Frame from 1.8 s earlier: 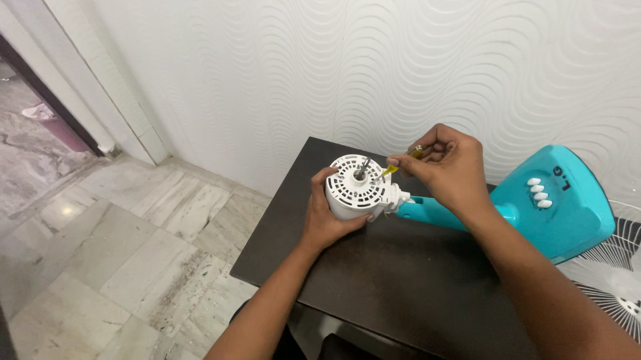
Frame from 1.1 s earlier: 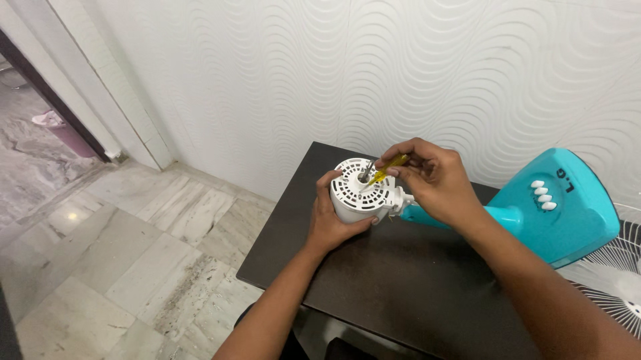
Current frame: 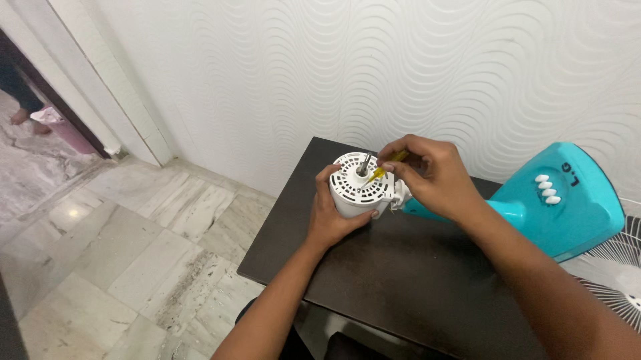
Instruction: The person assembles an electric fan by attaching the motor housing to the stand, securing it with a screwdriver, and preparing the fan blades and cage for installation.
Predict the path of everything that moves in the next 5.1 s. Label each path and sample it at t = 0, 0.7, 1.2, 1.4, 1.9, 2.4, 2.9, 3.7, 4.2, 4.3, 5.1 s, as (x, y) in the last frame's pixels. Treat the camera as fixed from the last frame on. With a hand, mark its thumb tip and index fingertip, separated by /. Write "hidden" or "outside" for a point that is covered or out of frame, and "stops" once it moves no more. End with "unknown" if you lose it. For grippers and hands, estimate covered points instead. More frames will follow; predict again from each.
teal fan stand with white motor housing: (431, 212) (466, 215) stops
yellow screwdriver: (384, 169) (606, 275) (557, 274) (555, 275) (570, 270) (608, 259) outside outside hidden hidden hidden
round white blade cap: hidden (582, 316) (582, 316) (582, 316) (582, 316) (582, 316) (582, 316) (582, 316) (587, 314) (585, 316) (469, 262)
left hand: (376, 212)/(338, 164) (379, 208)/(344, 163) (378, 205)/(343, 162) (377, 206)/(343, 163) (369, 178)/(357, 155) (356, 164)/(339, 135) (422, 205)/(417, 185) (497, 286)/(496, 272) (495, 290)/(495, 276) (495, 290)/(495, 278) (459, 282)/(479, 261)
right hand: (386, 165)/(382, 155) (551, 256)/(598, 245) (514, 263)/(540, 273) (516, 266)/(536, 271) (526, 262)/(547, 254) (579, 238)/(575, 228) outside/(637, 260) outside (587, 333)/(588, 300) (580, 335)/(585, 305) (478, 277)/(468, 260)

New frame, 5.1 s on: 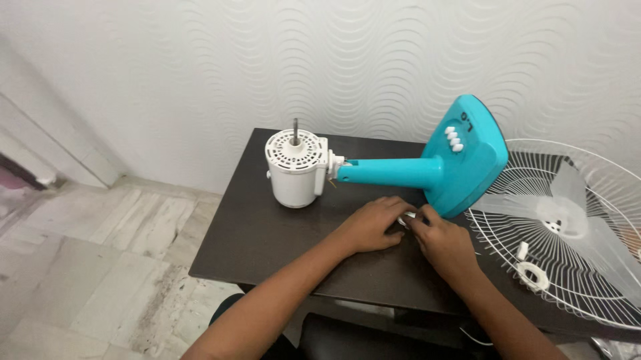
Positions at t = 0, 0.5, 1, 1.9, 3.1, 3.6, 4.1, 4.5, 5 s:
round white blade cap: (408, 217) (395, 203) stops
white ring lock nut: (532, 275) (533, 277) (534, 280) (480, 233) (414, 214) stops
small white knob: (523, 250) (523, 250) (523, 250) hidden (526, 246) (518, 218) (417, 214) (412, 221) (411, 220)
left hand: (399, 236)/(413, 213) (388, 214)/(389, 203) (389, 216)/(392, 203) (391, 214)/(393, 204) (388, 221)/(398, 210) (388, 220)/(394, 210) (391, 217)/(392, 206) (393, 221)/(393, 210) (393, 222)/(394, 212)
right hand: (416, 228)/(405, 215) (463, 245)/(467, 236) (538, 275)/(547, 261) (481, 247)/(486, 234) (513, 254)/(532, 244) (509, 229)/(520, 209) (420, 226)/(422, 212) (413, 231)/(417, 219) (416, 237)/(419, 226)

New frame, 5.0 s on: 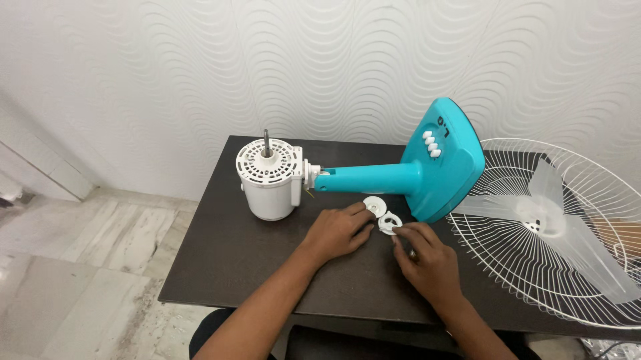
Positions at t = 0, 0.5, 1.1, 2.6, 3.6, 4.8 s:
translucent three-blade propeller: (541, 215) (541, 215) (569, 180) (350, 235) (345, 238) (345, 238)
white wire fan grille: (538, 226) (538, 226) (538, 226) (538, 226) (597, 172) (261, 155)
left hand: (371, 229)/(372, 219) (371, 231)/(370, 221) (370, 233)/(369, 221) (337, 291)/(338, 236) (278, 186)/(263, 154) (117, 184)/(182, 145)
right hand: (395, 243)/(397, 231) (537, 232)/(567, 210) (566, 227)/(608, 201) (379, 268)/(380, 232) (540, 250)/(553, 247) (335, 239)/(338, 221)

